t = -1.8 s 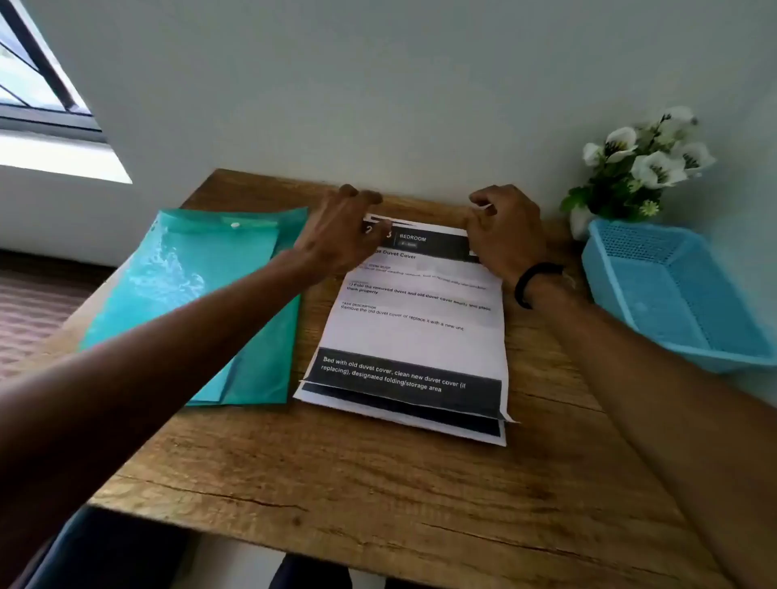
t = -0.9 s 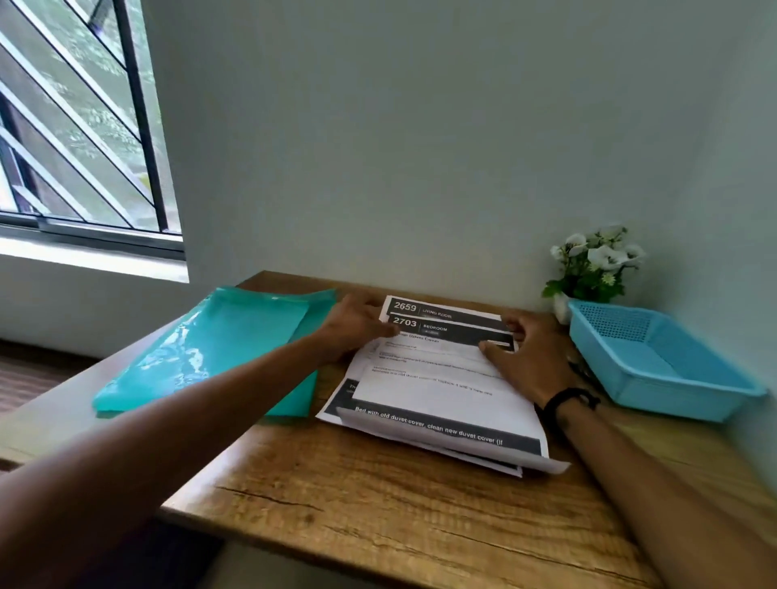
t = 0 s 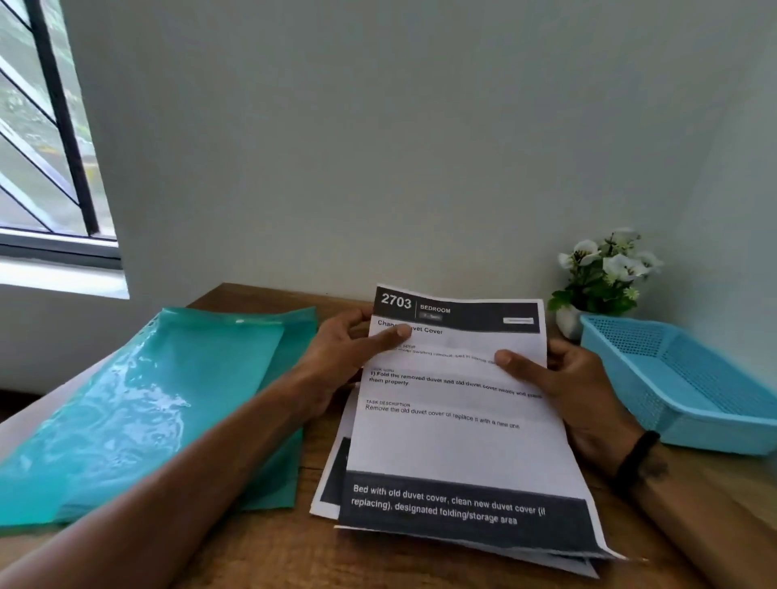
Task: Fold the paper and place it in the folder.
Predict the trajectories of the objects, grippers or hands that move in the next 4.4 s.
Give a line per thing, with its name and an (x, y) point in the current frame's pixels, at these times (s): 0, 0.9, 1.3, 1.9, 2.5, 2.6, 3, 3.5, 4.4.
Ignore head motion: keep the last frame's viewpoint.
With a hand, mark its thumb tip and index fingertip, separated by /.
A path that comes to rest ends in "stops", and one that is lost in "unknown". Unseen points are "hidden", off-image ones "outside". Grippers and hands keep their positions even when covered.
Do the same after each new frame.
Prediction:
printed sheet numbered 2703: (459, 415) (459, 405) (448, 404) (441, 415) (460, 398) (455, 385) (449, 365) (462, 338) (446, 324)
left hand: (402, 336)/(394, 325) (398, 355)/(405, 336) (407, 352)/(403, 339) (389, 346)/(405, 336) (402, 344)/(403, 335) (394, 343)/(397, 328) (393, 334)/(394, 327) (377, 317)/(389, 325) (373, 304)/(373, 317)
right hand: (503, 358)/(507, 340) (501, 370)/(502, 338) (503, 367)/(496, 340) (504, 366)/(497, 344) (530, 339)/(518, 321) (541, 325)/(516, 322) (512, 353)/(516, 326) (521, 348)/(518, 330) (515, 350)/(522, 322)

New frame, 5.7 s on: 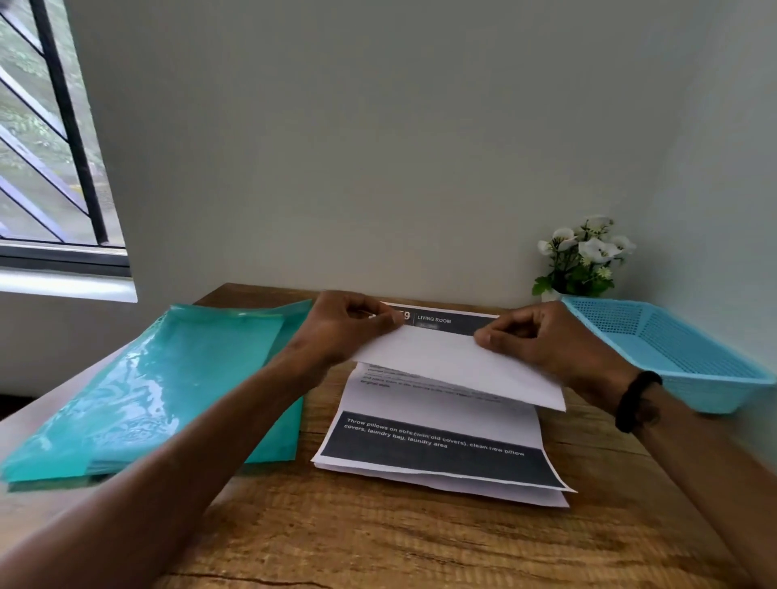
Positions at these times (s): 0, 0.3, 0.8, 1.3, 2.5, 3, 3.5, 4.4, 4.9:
printed sheet numbered 2703: (459, 364) (444, 384) (392, 375) stops
teal plastic folder: (176, 383) (176, 383) (199, 404) (211, 412) (175, 402) (177, 384) (166, 414) (147, 439) (136, 444)
white envelope with yellow flap: hidden hidden hidden hidden hidden hidden (255, 315) (270, 332) (276, 323)
stack of white envelopes with yellow flaps: (206, 376) (206, 376) (206, 376) (206, 376) (194, 400) (193, 369) (201, 314) (211, 345) (200, 358)
left hand: (400, 324)/(396, 323) (341, 292)/(325, 300) (253, 341)/(230, 337) (257, 344)/(241, 320) (136, 286)/(139, 275) (153, 290)/(156, 283) (156, 306)/(164, 300) (238, 311)/(249, 279) (240, 314)/(252, 289)
right hand: (480, 340)/(480, 342) (465, 370)/(471, 365) (294, 313)/(294, 299) (289, 304)/(279, 304) (268, 314)/(264, 313) (268, 291)/(268, 283) (297, 234)/(291, 230) (313, 297)/(332, 287) (322, 279)/(321, 268)

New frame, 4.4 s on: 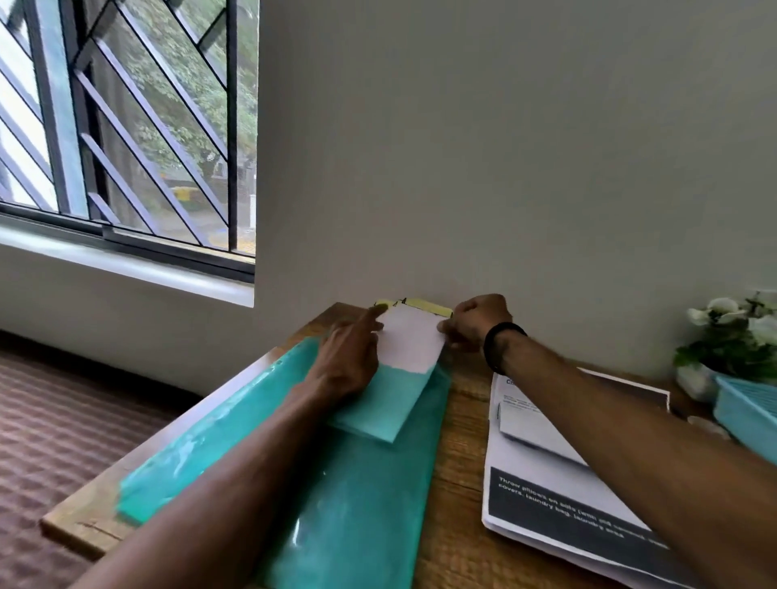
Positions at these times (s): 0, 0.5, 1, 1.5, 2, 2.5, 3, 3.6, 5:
printed sheet numbered 2703: (540, 431) (540, 431) (540, 431) (540, 431) (540, 431) (581, 399) (551, 357) (557, 390) (604, 395)
teal plastic folder: (334, 468) (330, 472) (338, 439) (371, 548) stops
white envelope with yellow flap: (401, 364) (409, 356) (465, 246) (486, 408) (398, 484) (411, 503) (411, 503) (412, 493) (389, 418)
stack of white envelopes with yellow flaps: (379, 376) (364, 387) (391, 372) (481, 375) stops
left hand: (371, 338)/(380, 307) (372, 341)/(380, 316) (377, 338)/(385, 324) (459, 291)/(458, 311) (430, 364)/(417, 356) (562, 354)/(521, 343) (513, 337)/(497, 336) (447, 373)/(401, 376) (559, 348)/(547, 347)
right hand: (434, 332)/(452, 325) (443, 315)/(447, 305) (526, 197)/(531, 192) (523, 310)/(519, 300) (623, 453)/(618, 423) (634, 423)/(646, 429) (663, 406)/(626, 381) (628, 429)/(618, 407) (700, 441)/(695, 417)

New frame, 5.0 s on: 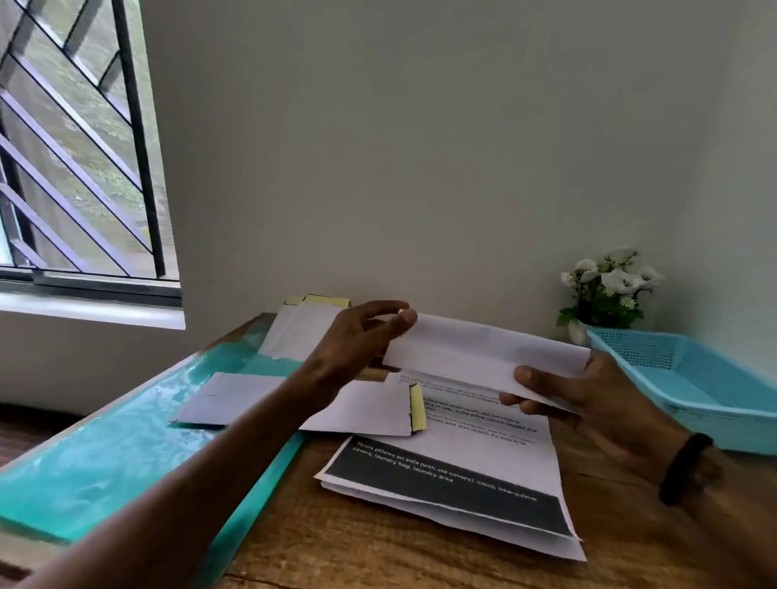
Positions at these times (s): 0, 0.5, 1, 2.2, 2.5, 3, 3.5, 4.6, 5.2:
printed sheet numbered 2703: (483, 357) (467, 359) (459, 365) (496, 361) (495, 358) (488, 353) (472, 378) (483, 381) (477, 331)
white envelope with yellow flap: (322, 407) (322, 407) (322, 407) (299, 367) (296, 383) (303, 379) (300, 376) (349, 363) (318, 345)
left hand: (408, 316)/(411, 318) (412, 350)/(413, 336) (415, 353)/(418, 339) (410, 395)/(407, 295) (403, 343)/(394, 308) (377, 312)/(377, 309) (384, 316)/(385, 312) (426, 412)/(425, 319) (413, 378)/(393, 292)
right hand: (518, 375)/(523, 358) (486, 403)/(495, 344) (452, 397)/(443, 361) (489, 411)/(486, 374) (492, 410)/(486, 369) (478, 405)/(476, 358) (459, 432)/(445, 383) (463, 434)/(468, 321) (518, 346)/(536, 322)

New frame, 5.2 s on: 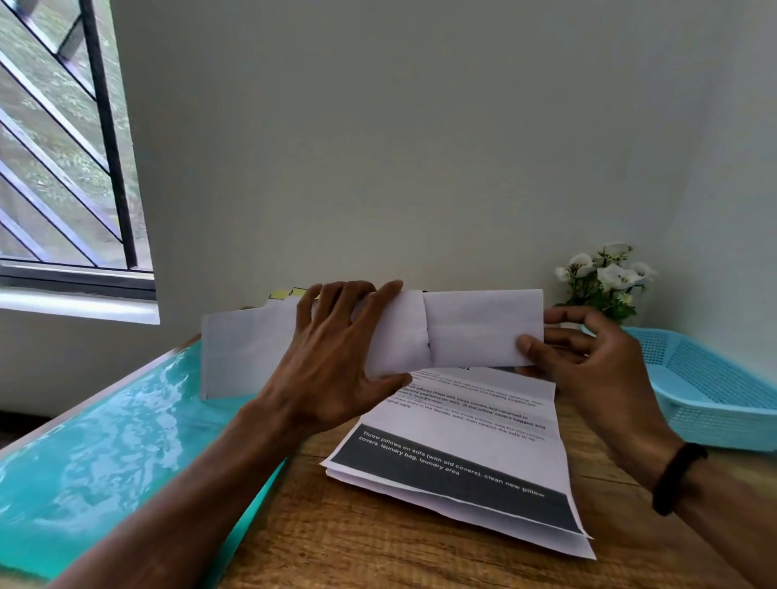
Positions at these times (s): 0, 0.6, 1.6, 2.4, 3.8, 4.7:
printed sheet numbered 2703: (480, 328) (474, 349) hidden hidden hidden hidden
white envelope with yellow flap: (310, 344) (337, 350) (430, 329) (528, 480) (444, 511) (488, 473)
left hand: (411, 378)/(390, 286) (444, 395)/(432, 295) (383, 296)/(375, 262) (422, 399)/(414, 374) (421, 360)/(421, 359) (403, 310)/(413, 338)
right hand: (522, 344)/(540, 318) (483, 368)/(483, 340) (562, 326)/(570, 303) (523, 364)/(519, 349) (433, 368)/(440, 360) (432, 340)/(431, 338)

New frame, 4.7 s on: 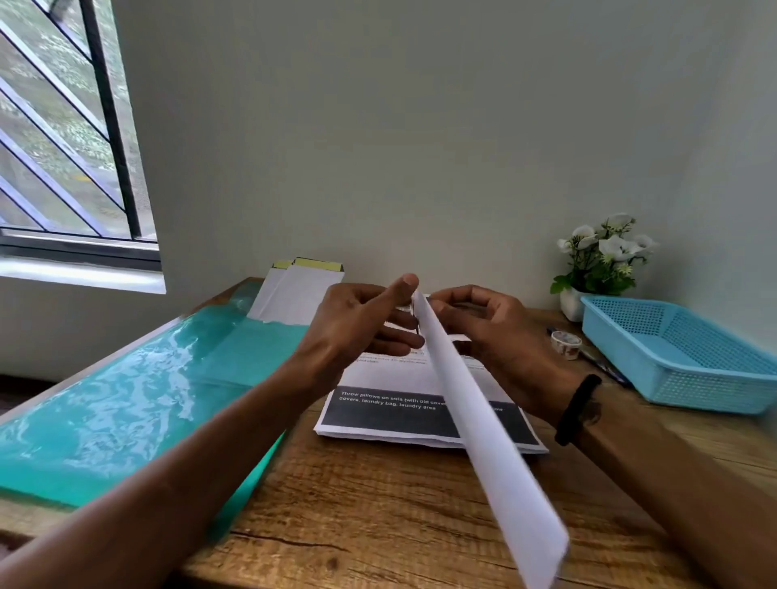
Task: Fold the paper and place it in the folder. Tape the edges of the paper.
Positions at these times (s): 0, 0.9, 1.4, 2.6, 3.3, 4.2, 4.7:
white envelope with yellow flap: (483, 425) (443, 358) (441, 373) (450, 388) stops
small patterned tape roll: (565, 345) hidden hidden (457, 311) (460, 322) (458, 334) (463, 326)
left hand: (405, 275)/(415, 304) (370, 275)/(355, 275) (439, 382)/(434, 349) (458, 336)/(454, 287) (453, 347)/(458, 299) (452, 352)/(457, 306) (462, 334)/(452, 312)
right hand: (433, 305)/(432, 304) (462, 330)/(454, 311) (497, 322)/(505, 311) (482, 317)/(466, 316) (483, 318)/(478, 303) (471, 335)/(475, 331) (492, 318)/(489, 319)

